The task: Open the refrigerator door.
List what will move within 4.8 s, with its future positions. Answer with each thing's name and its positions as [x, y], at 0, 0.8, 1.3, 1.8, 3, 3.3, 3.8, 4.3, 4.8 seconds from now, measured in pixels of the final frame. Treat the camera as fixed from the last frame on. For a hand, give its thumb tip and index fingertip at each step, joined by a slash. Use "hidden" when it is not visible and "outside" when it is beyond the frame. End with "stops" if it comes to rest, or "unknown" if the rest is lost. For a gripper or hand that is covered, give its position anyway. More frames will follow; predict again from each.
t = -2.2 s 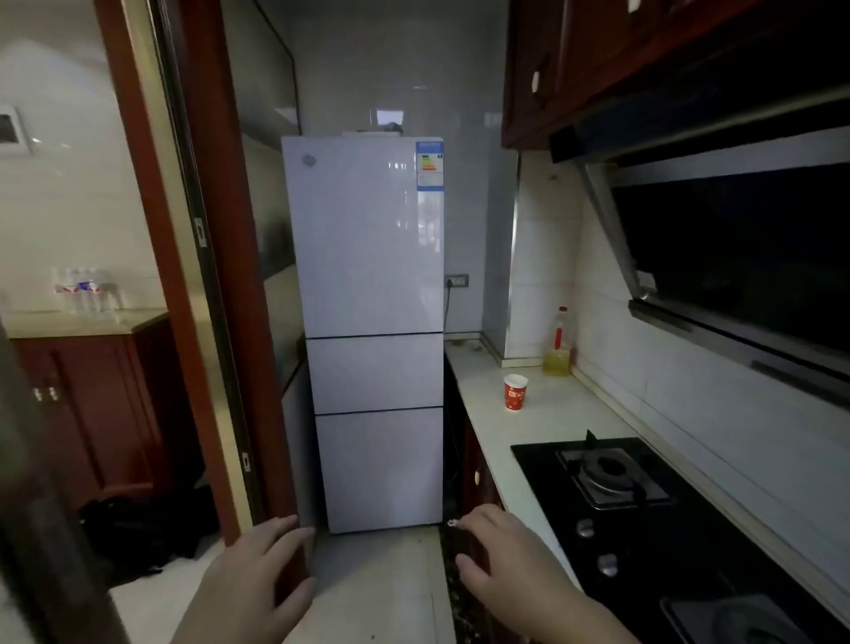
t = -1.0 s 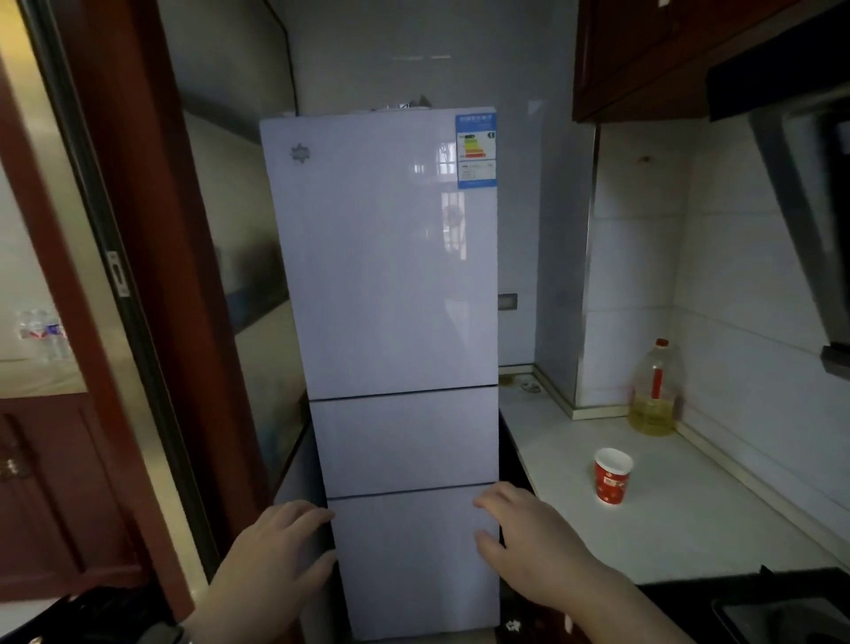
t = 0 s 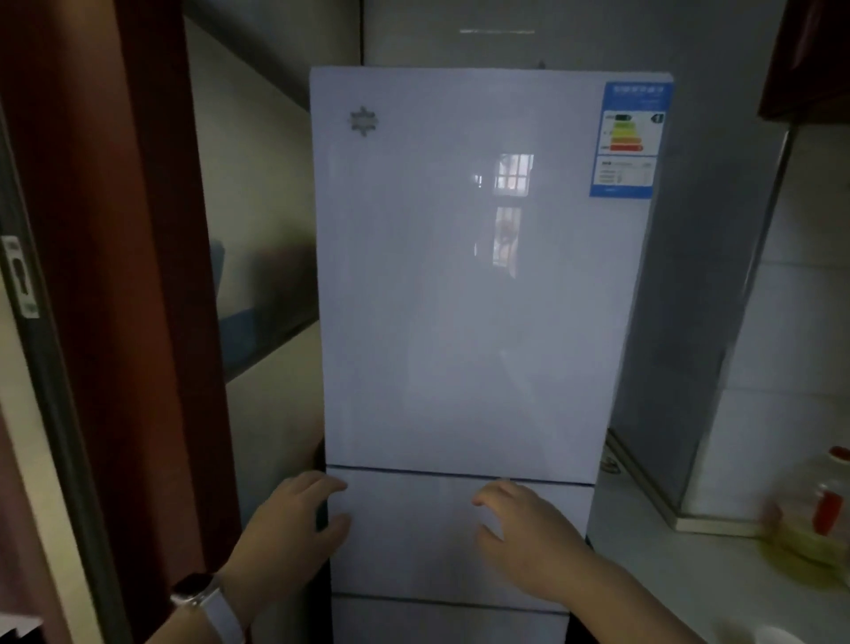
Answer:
white upper refrigerator door: [475, 281] [475, 281] [477, 263] [477, 261] [462, 304] [499, 323] [663, 385] outside outside
left hand: [356, 514]/[352, 485] [345, 340]/[303, 334] [351, 323]/[330, 317] [351, 325]/[336, 330] [309, 331]/[354, 344] [333, 348]/[371, 355] [541, 420]/[472, 351] outside/[799, 393] outside
right hand: [472, 519]/[467, 491] [407, 384]/[406, 359] [398, 352]/[385, 318] [401, 349]/[386, 316] [399, 411]/[402, 357] [430, 454]/[435, 382] [645, 591]/[657, 450] outside outside

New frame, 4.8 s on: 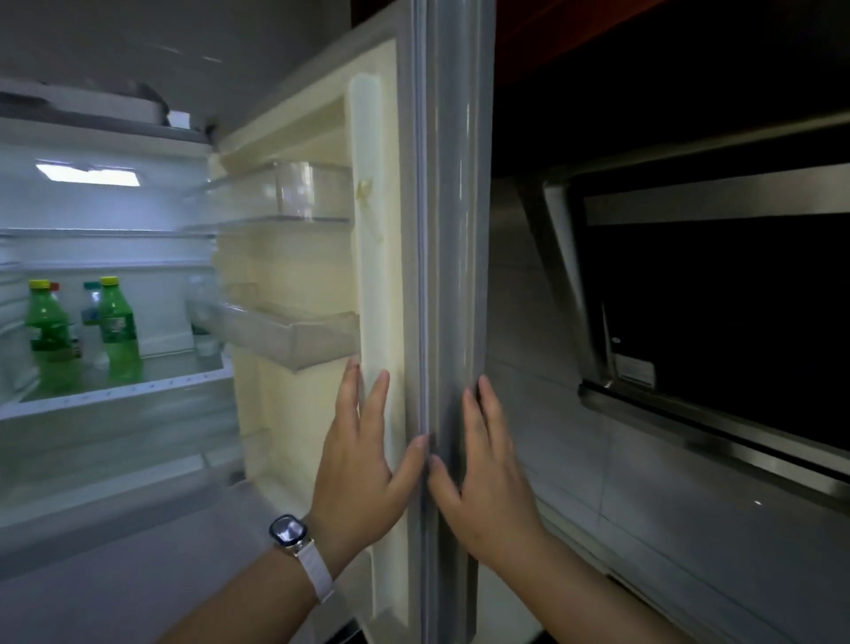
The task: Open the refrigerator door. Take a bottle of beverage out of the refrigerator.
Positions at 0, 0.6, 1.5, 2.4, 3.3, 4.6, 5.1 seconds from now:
white upper refrigerator door: [345, 332] [350, 311] [363, 319] stops
green soda bottle: [118, 332] [118, 332] [118, 332] [118, 332] [118, 332] [117, 327] [96, 334]
yellow bottle cap: [109, 281] [109, 281] [109, 281] [109, 281] [109, 281] [108, 281] [82, 287]
left hand: [423, 435]/[381, 365] [456, 411]/[454, 367] [269, 474]/[281, 433] outside/[10, 446] [85, 389]/[83, 374] [135, 338]/[118, 330] [117, 347]/[98, 333]
right hand: [426, 452]/[473, 381] [468, 411]/[505, 361] [348, 459]/[344, 437] [124, 439]/[139, 426] [115, 381]/[126, 376] [133, 347]/[130, 360] [118, 355]/[113, 361]

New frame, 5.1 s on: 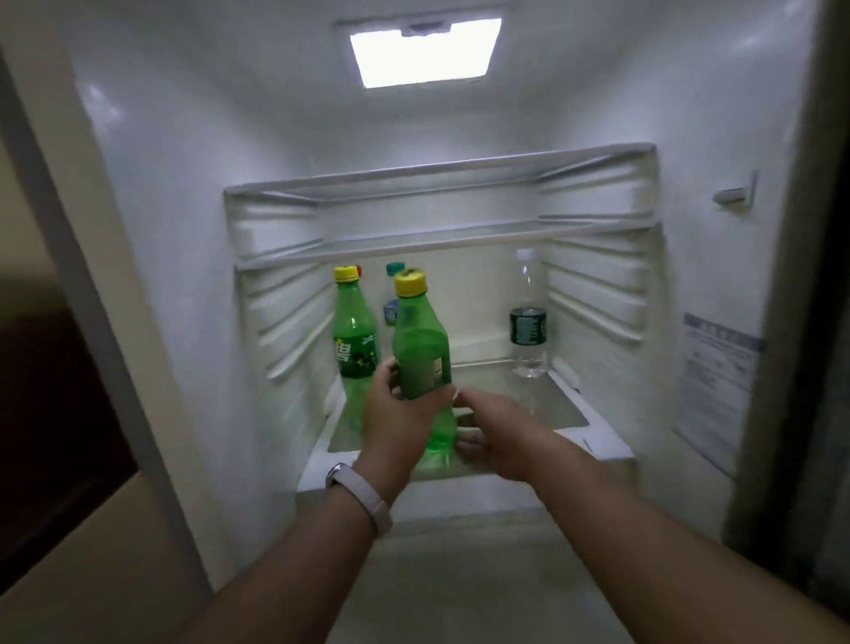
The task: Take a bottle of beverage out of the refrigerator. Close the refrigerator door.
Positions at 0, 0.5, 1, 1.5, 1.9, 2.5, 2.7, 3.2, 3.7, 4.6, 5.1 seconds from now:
white upper refrigerator door: [823, 398] [823, 398] [823, 398] [823, 398] [823, 398] [823, 398] [823, 398] [823, 398] outside hidden hidden
green soda bottle: [424, 365] [417, 374] [434, 498] outside hidden hidden hidden hidden hidden hidden hidden
yellow bottle cap: [410, 281] [387, 260] [391, 323] hidden hidden hidden hidden hidden hidden hidden hidden
left hand: [454, 392]/[425, 362] [454, 409]/[421, 377] [489, 576]/[445, 493] unknown
right hand: [449, 399]/[443, 410] [460, 437]/[443, 441] [488, 616]/[468, 586] unknown

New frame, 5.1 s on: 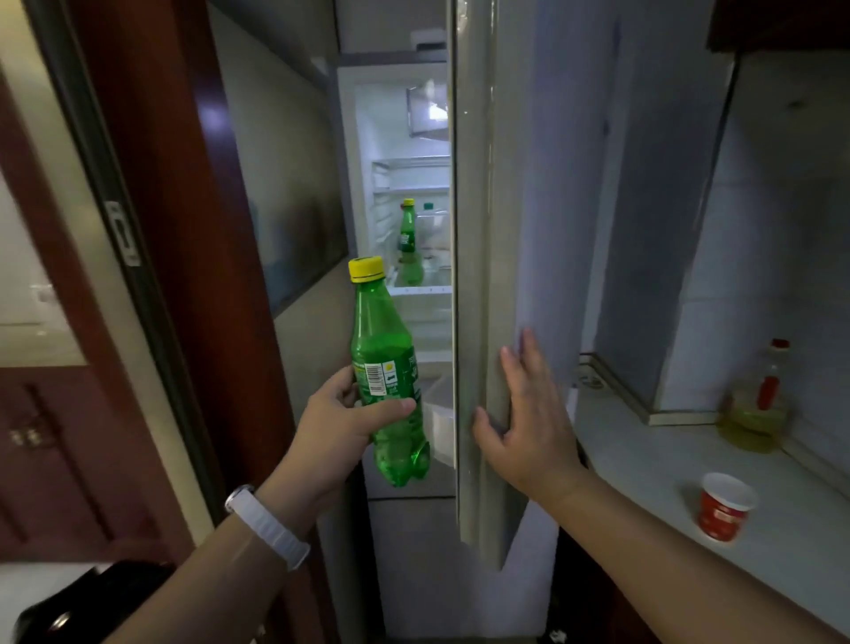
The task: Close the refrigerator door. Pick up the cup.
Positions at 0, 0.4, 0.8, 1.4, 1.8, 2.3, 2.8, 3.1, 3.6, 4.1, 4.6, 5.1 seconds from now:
white upper refrigerator door: [518, 259] [490, 257] [467, 246] [443, 241] [445, 242] [450, 239] [460, 219] stops
green soda bottle: [386, 373] [317, 369] [321, 347] [340, 326] [353, 317] [358, 315] [372, 315] [398, 316] [496, 344] [619, 377] [689, 425] [689, 448]
yellow bottle cap: [367, 268] [288, 271] [299, 264] [323, 265] [339, 261] [343, 261] [358, 259] [389, 261] [497, 289] [626, 327] [702, 383] [707, 416]
left hand: [419, 412]/[400, 376] [341, 402]/[330, 370] [343, 372]/[328, 347] [355, 344]/[345, 327] [372, 332]/[356, 318] [374, 332]/[363, 315] [388, 333]/[377, 317] [413, 332]/[404, 318] [504, 366]/[502, 348] [630, 399]/[625, 381] [701, 443]/[696, 432] [694, 463]/[695, 455]
right hand: [481, 405]/[509, 341] [401, 384]/[415, 328] [373, 368]/[378, 327] [382, 349]/[370, 318] [389, 343]/[372, 315] [391, 339]/[375, 320] [392, 332]/[386, 329] [410, 345]/[404, 353] [506, 383]/[498, 380] [625, 406]/[616, 409] [692, 455]/[677, 452] [688, 486]/[680, 483]

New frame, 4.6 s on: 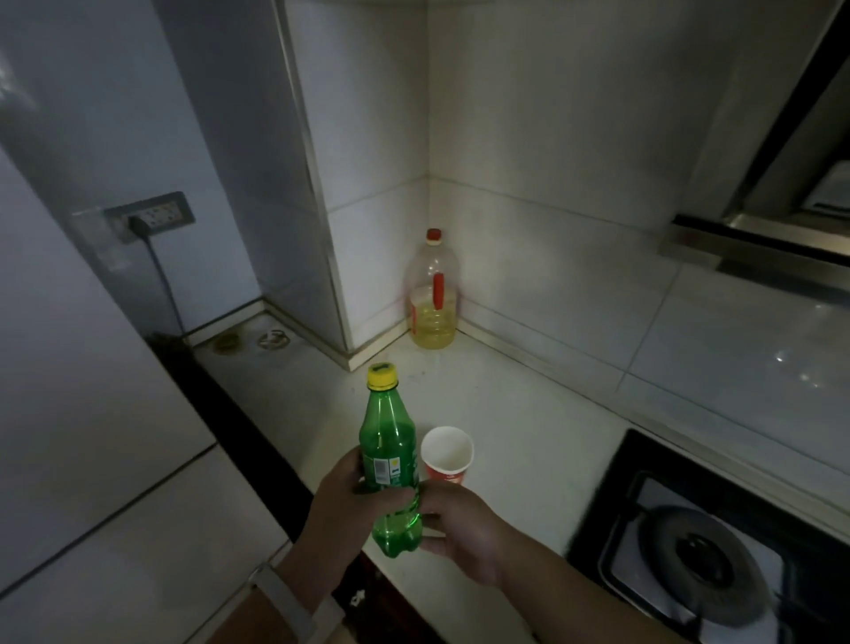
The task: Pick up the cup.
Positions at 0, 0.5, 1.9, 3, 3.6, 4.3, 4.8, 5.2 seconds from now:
green soda bottle: [389, 461] [399, 459] [398, 422] [637, 510] outside hidden hidden hidden
red paper cup: [446, 455] [446, 455] [461, 445] outside hidden hidden hidden hidden
yellow bottle cap: [382, 377] [403, 393] [402, 365] [701, 432] hidden hidden hidden hidden
left hand: [413, 500]/[400, 457] [411, 493]/[408, 458] [406, 446]/[407, 426] [634, 565]/[651, 523] unknown
right hand: [408, 512]/[389, 499] [414, 507]/[404, 498] [437, 456]/[472, 437] outside unknown

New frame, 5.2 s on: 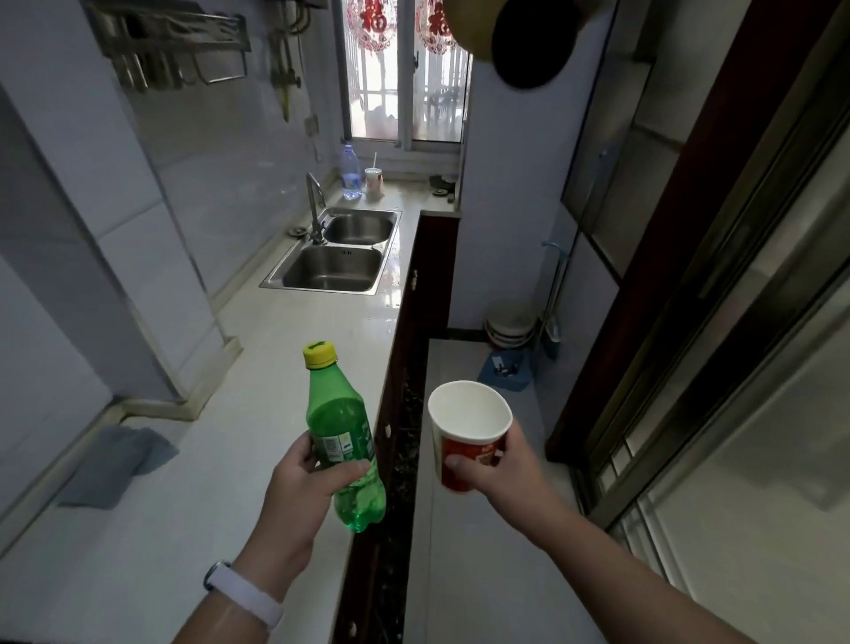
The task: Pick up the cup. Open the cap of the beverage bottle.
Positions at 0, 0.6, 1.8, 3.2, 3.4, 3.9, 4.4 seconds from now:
green soda bottle: [343, 438] [409, 322] [274, 282] [268, 301] [269, 304] [273, 300] [283, 270]
red paper cup: [467, 434] [504, 320] [344, 257] [296, 295] [299, 303] stops
yellow bottle cap: [319, 355] [384, 264] [231, 245] [221, 288] [225, 291] [232, 284] [261, 246]
left hand: [365, 471]/[354, 434] [430, 341]/[417, 322] [300, 285]/[280, 282] [291, 294]/[267, 307] [293, 297]/[269, 310] [298, 295]/[272, 304] [302, 283]/[280, 260]
right hand: [449, 463]/[481, 404] [492, 340]/[505, 309] [343, 275]/[341, 258] [308, 311]/[291, 296] [311, 318]/[294, 304] [317, 309]/[307, 305] [276, 237]/[276, 237]

